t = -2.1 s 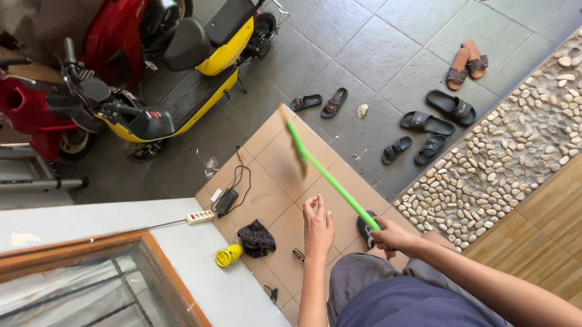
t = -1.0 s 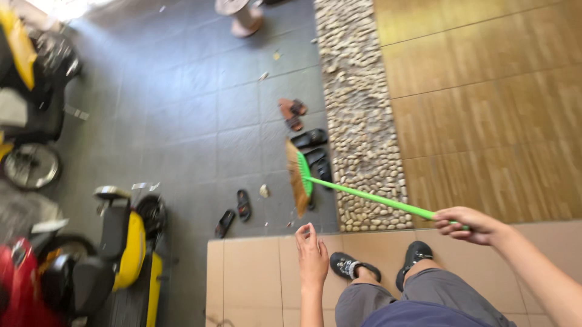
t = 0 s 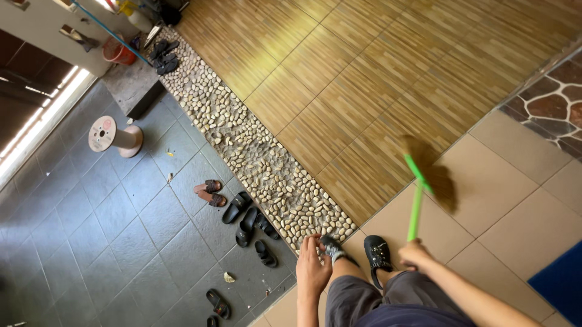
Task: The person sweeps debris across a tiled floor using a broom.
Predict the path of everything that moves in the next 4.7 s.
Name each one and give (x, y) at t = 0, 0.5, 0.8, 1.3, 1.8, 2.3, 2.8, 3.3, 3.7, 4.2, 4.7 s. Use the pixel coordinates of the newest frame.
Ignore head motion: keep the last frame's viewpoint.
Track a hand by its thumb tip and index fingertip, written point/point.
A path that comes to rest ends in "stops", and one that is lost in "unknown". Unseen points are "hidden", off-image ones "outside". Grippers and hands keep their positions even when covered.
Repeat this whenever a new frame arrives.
green-handled broom: (418, 198) (370, 146) (447, 107) (369, 141) (370, 84) (487, 83) (398, 86) (513, 100) outside outside outside
left hand: (323, 255)/(319, 242) (333, 190)/(332, 175) (323, 153)/(318, 135) (316, 131)/(310, 116) (332, 104)/(327, 91) (370, 85)/(366, 71) (393, 81)/(390, 66) (438, 82)/(447, 64) (498, 93)/(516, 71) (579, 137)/outside (566, 170)/outside
right hand: (402, 249)/(416, 240) (436, 185)/(425, 188) (453, 165)/(462, 166) (368, 191)/(377, 184) (430, 111)/(421, 116) (460, 122)/(460, 123) (440, 116)/(449, 115) (555, 158)/(560, 160) outside outside outside

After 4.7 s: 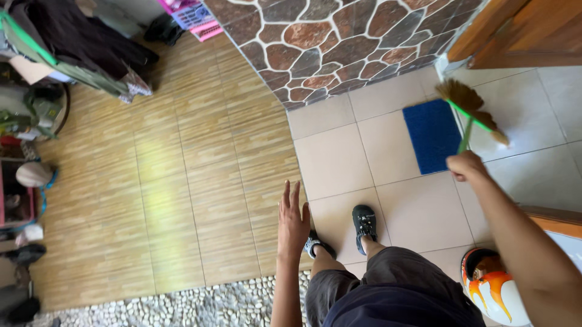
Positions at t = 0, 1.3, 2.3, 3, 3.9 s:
green-handled broom: (467, 132) (364, 153) (218, 254) (257, 215) (232, 169)
left hand: (306, 205)/(296, 182) (253, 262)/(240, 243) (197, 297)/(177, 286) (199, 305)/(180, 295) (188, 283)/(169, 272)
right hand: (453, 164)/(454, 170) (383, 195)/(386, 193) (264, 242)/(269, 243) (285, 232)/(289, 229) (271, 192)/(276, 186)

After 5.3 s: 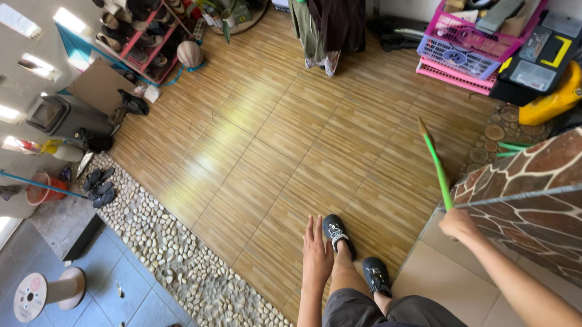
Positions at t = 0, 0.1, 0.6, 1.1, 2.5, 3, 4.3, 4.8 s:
green-handled broom: (441, 174) (422, 175) (325, 169) (409, 85) (411, 29) (336, 90) (287, 103) (299, 55)
left hand: (329, 241)/(318, 216) (328, 224)/(316, 202) (305, 164)/(296, 142) (288, 112)/(277, 89) (315, 69)/(299, 54) (318, 73)/(302, 60) (260, 77)/(245, 63) (244, 77)/(228, 64)
right hand: (446, 220)/(450, 222) (425, 212)/(429, 215) (368, 184)/(369, 186) (433, 113)/(441, 117) (431, 49)/(435, 52) (371, 95)/(372, 98) (318, 107)/(320, 107) (342, 48)/(345, 53)

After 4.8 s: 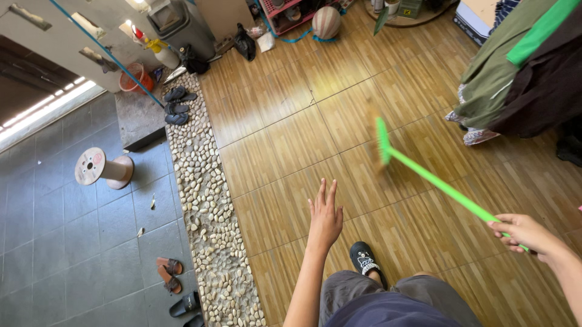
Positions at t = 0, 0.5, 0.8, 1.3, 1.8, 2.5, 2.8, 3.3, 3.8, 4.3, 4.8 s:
green-handled broom: (427, 175) (384, 196) (326, 212) (407, 144) (407, 138) (396, 95) (446, 49) (372, 99) (353, 100) (465, 13) (356, 58)
left hand: (341, 208)/(333, 181) (315, 207)/(304, 183) (318, 201)/(308, 177) (334, 183)/(326, 158) (343, 158)/(332, 136) (369, 129)/(356, 109) (367, 124)/(353, 105) (359, 137)/(342, 119) (364, 95)/(352, 76) (384, 49)/(376, 30) (340, 45)/(329, 29)
right hand: (488, 226)/(488, 225) (391, 238)/(396, 239) (358, 228)/(358, 229) (458, 178)/(455, 179) (408, 174)/(412, 176) (462, 104)/(454, 110) (463, 77)/(471, 84) (392, 129)/(394, 132) (398, 101)/(393, 109) (481, 40)/(485, 45) (374, 79)/(376, 83)

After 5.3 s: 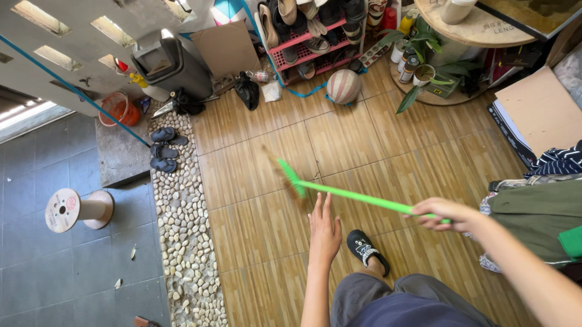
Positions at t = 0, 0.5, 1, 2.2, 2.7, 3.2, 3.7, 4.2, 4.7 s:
green-handled broom: (347, 194) (503, 132) (393, 148) (354, 177) (350, 163) (314, 208) (286, 196) (331, 148) (275, 188)
left hand: (338, 219)/(327, 194) (352, 191)/(342, 167) (360, 188)/(343, 167) (358, 219)/(334, 207) (326, 244)/(301, 233) (291, 268)/(267, 257) (277, 262)/(253, 252) (286, 236)/(265, 233) (296, 214)/(275, 212)
right hand: (414, 213)/(407, 220) (517, 156)/(524, 163) (412, 177)/(412, 182) (393, 185)/(399, 185) (410, 169)/(409, 175) (349, 233)/(350, 233) (341, 185)/(346, 182) (351, 167)/(352, 165) (317, 153)/(319, 147)

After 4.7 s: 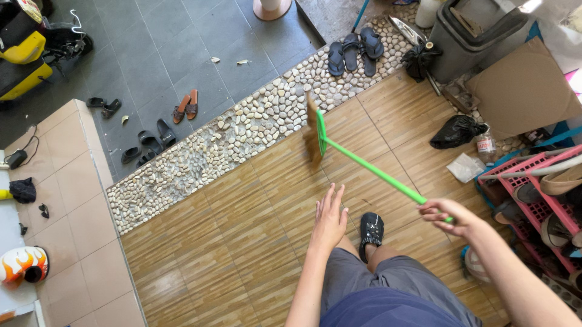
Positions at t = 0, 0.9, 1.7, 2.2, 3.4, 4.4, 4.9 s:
green-handled broom: (364, 163) (351, 104) (352, 8) outside (301, 2) (314, 14) (283, 23)
left hand: (345, 210)/(340, 185) (333, 124)/(325, 102) (297, 34)/(285, 23) (298, 12)/(285, 3) (303, 28)/(289, 23) (296, 65)/(280, 65) (285, 70)/(269, 69)
right hand: (421, 204)/(430, 207) (383, 132)/(391, 130) (368, 40)/(370, 39) outside/(387, 1) (341, 12)/(342, 11) (342, 5)/(344, 11) (324, 19)/(325, 19)

